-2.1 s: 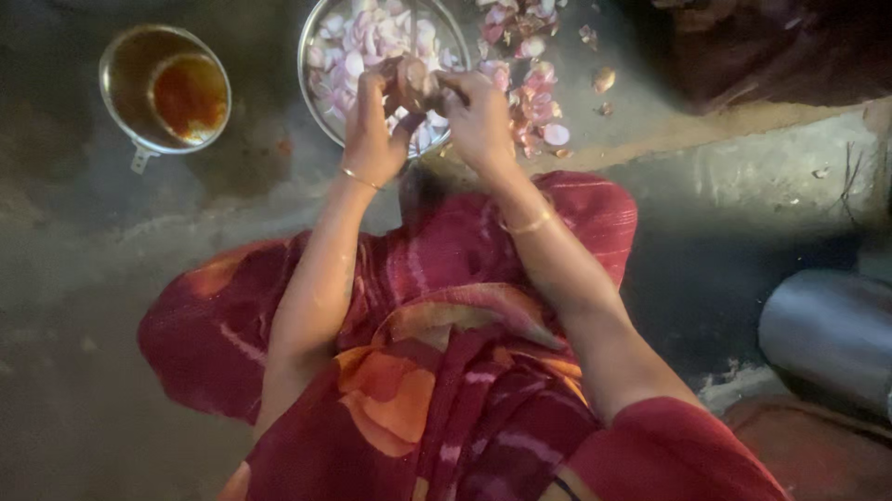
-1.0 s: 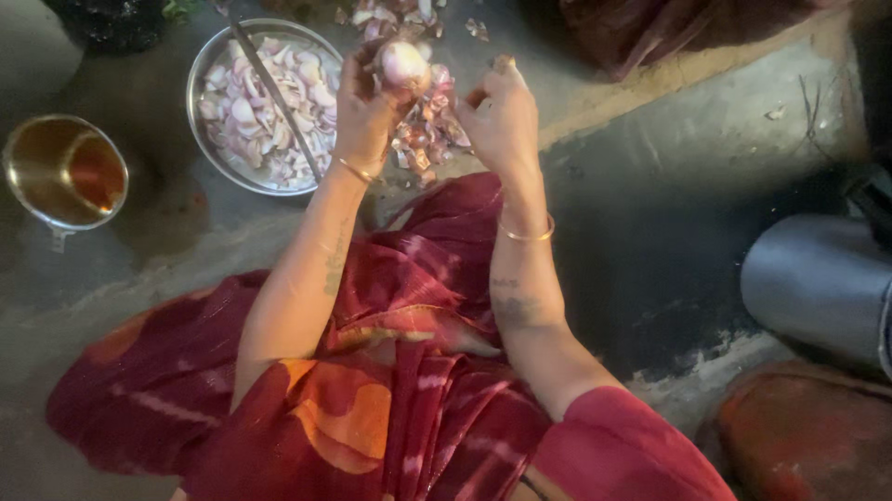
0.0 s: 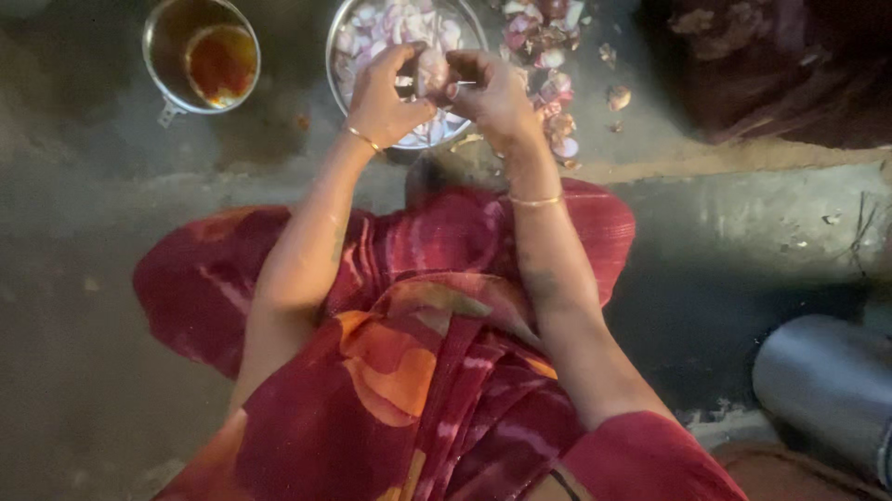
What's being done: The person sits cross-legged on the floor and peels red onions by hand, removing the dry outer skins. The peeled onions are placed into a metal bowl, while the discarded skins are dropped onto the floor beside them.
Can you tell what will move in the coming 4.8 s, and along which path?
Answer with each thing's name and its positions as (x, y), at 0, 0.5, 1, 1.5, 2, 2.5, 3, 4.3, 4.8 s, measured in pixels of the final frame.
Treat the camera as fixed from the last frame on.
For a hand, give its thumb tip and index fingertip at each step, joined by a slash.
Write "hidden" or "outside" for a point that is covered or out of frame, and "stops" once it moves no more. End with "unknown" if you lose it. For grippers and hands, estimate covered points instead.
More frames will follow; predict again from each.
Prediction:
red onion: (432, 72) (422, 73) (427, 86) (416, 81) (512, 78) (576, 85) (603, 78) (588, 91) (597, 81)
left hand: (434, 103)/(422, 47) (428, 92)/(412, 46) (435, 103)/(412, 54) (418, 98)/(409, 78) (502, 91)/(514, 54) (542, 97)/(560, 58) (546, 89)/(553, 67) (562, 115)/(577, 66) (543, 86)/(554, 67)
right hand: (450, 85)/(446, 57) (441, 82)/(436, 60) (448, 90)/(443, 79) (445, 104)/(438, 104) (535, 117)/(552, 55) (564, 115)/(595, 64) (597, 104)/(614, 58) (603, 100)/(585, 73) (617, 93)/(602, 76)

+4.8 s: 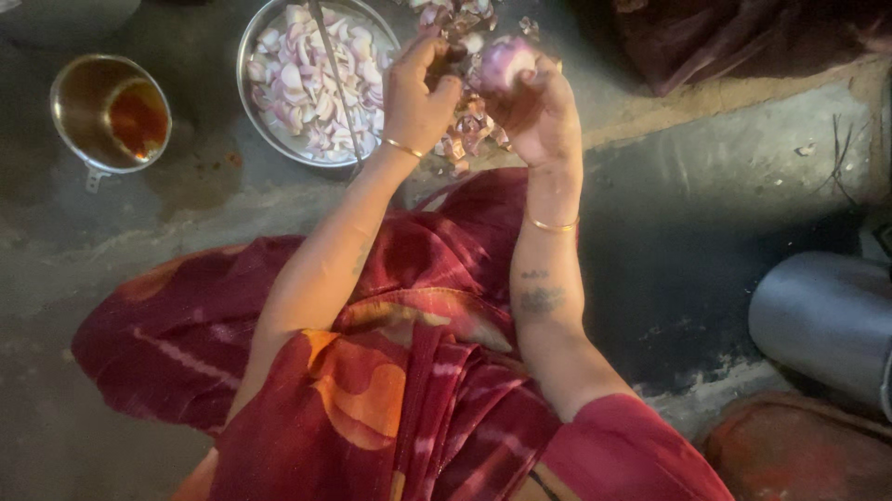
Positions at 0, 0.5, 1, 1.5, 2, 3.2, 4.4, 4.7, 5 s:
red onion: (507, 64) (510, 53) (520, 48) (512, 54) (515, 48) (535, 71) (513, 78) (514, 80) (522, 76)
left hand: (458, 80)/(463, 59) (491, 98)/(495, 52) (501, 101)/(491, 74) (496, 84)/(486, 64) (492, 89)/(480, 70) (486, 89)/(473, 48) (481, 92)/(476, 75) (489, 96)/(480, 82) (491, 100)/(486, 86)
right hand: (528, 72)/(512, 58) (527, 67)/(510, 56) (535, 67)/(528, 52) (520, 67)/(531, 60) (514, 66)/(531, 56) (546, 90)/(563, 43) (531, 85)/(524, 43) (531, 89)/(522, 44) (540, 85)/(533, 39)

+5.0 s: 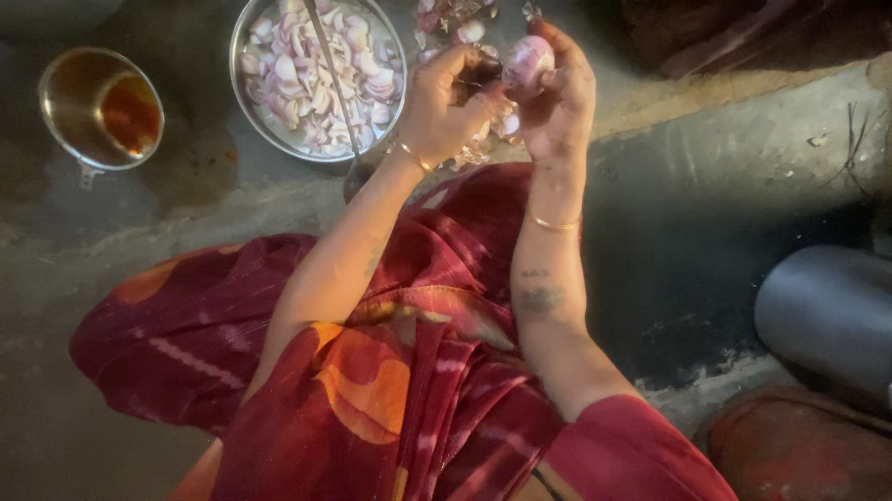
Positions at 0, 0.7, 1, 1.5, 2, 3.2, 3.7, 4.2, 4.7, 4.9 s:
red onion: (528, 67) (551, 55) (562, 42) (549, 57) (528, 69) (525, 72) (559, 41) hidden hidden hidden
crumpled black plastic bag: hidden hidden hidden hidden hidden (517, 12) (537, 32) (550, 34) (574, 52) (563, 45)
left hand: (497, 92)/(492, 77) (479, 83)/(477, 59) (489, 121)/(491, 81) unknown
right hand: (547, 76)/(540, 27) (580, 52)/(551, 25) (593, 44)/(561, 27) (578, 54)/(552, 33) (552, 66)/(538, 51) (533, 80)/(527, 39) (567, 51)/(560, 45) (578, 49)/(550, 21) (604, 53)/(579, 29) (605, 47)/(584, 34)

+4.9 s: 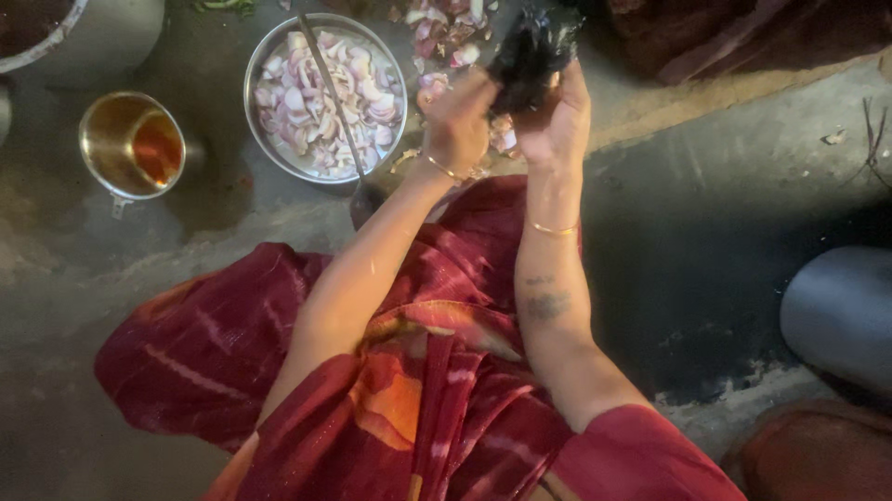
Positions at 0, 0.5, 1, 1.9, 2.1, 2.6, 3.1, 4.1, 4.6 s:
red onion: hidden (518, 51) (464, 95) (306, 145) (323, 125) (339, 112) (351, 116) (323, 119) (325, 101)
crumpled black plastic bag: (532, 58) (479, 48) (470, 61) (427, 86) (449, 75) stops
left hand: (476, 102)/(489, 83) (475, 67)/(462, 61) (479, 19)/(482, 22) (325, 172)/(294, 119) (339, 151)/(311, 99) (352, 133)/(329, 90) (357, 127)/(344, 99) (339, 137)/(318, 100) (332, 110)/(316, 89)
right hand: (572, 57)/(552, 47) (542, 55)/(523, 46) (480, 101)/(481, 60) (435, 146)/(421, 81) (353, 155)/(339, 93) (341, 136)/(349, 83) (348, 128)/(355, 92) (336, 134)/(338, 109) (344, 111)/(347, 85)

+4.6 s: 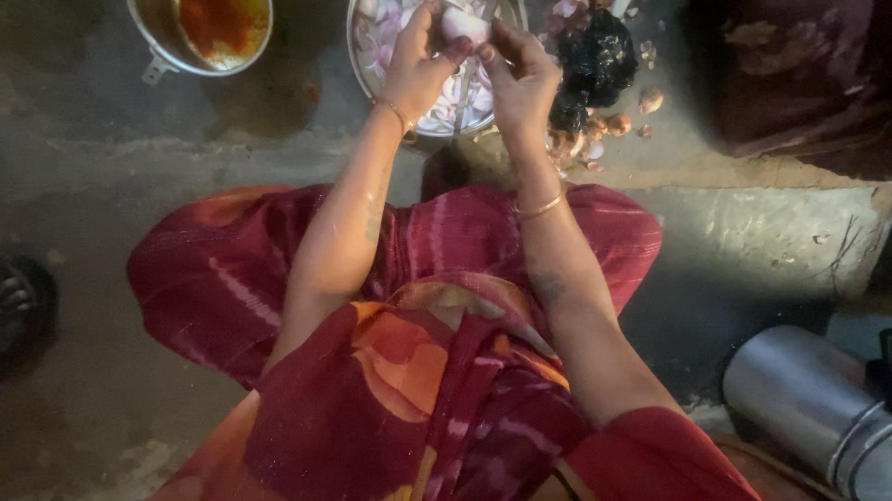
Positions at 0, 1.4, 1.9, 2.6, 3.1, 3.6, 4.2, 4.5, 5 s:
red onion: (466, 28) (469, 48) (469, 45) (462, 65) (455, 75) (456, 68) (458, 69) (464, 52) (478, 50)
left hand: (472, 42)/(459, 10) (474, 62)/(465, 46) (472, 59)/(463, 45) (472, 68)/(465, 60) (468, 74)/(461, 69) (475, 67)/(460, 67) (471, 69)/(465, 71) (466, 60)/(464, 48) (479, 64)/(474, 31)
right hand: (482, 48)/(496, 22) (481, 68)/(496, 39) (481, 69)/(498, 34) (480, 80)/(486, 57) (474, 80)/(484, 58) (479, 72)/(488, 48) (476, 72)/(485, 53) (501, 65)/(508, 33) (493, 61)/(494, 53)

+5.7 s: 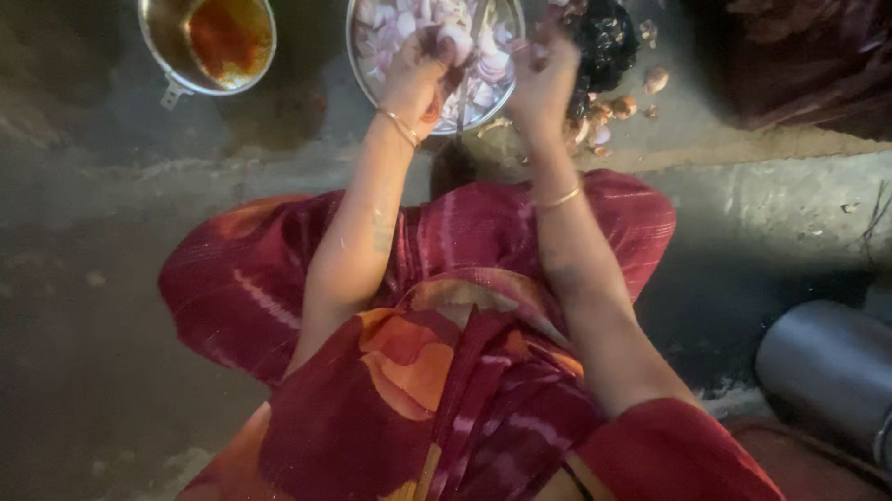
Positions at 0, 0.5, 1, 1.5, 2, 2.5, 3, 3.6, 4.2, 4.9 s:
red onion: (453, 45) (480, 34) (486, 48) (480, 56) (470, 73) (478, 58) (466, 66) hidden hidden hidden
left hand: (448, 40)/(450, 33) (480, 51)/(474, 33) (478, 61)/(471, 50) (468, 68)/(464, 60) (471, 70)/(463, 74) (478, 57)/(470, 59) (467, 70)/(464, 71) (455, 75)/(453, 79) (439, 49)/(427, 35) (494, 75)/(490, 45)
right hand: (512, 43)/(529, 24) (484, 51)/(493, 26) (487, 58)/(495, 30) (478, 67)/(487, 42) (473, 73)/(487, 55) (485, 60)/(487, 43) (485, 69)/(485, 61) (473, 81)/(463, 72) outside (518, 56)/(516, 46)

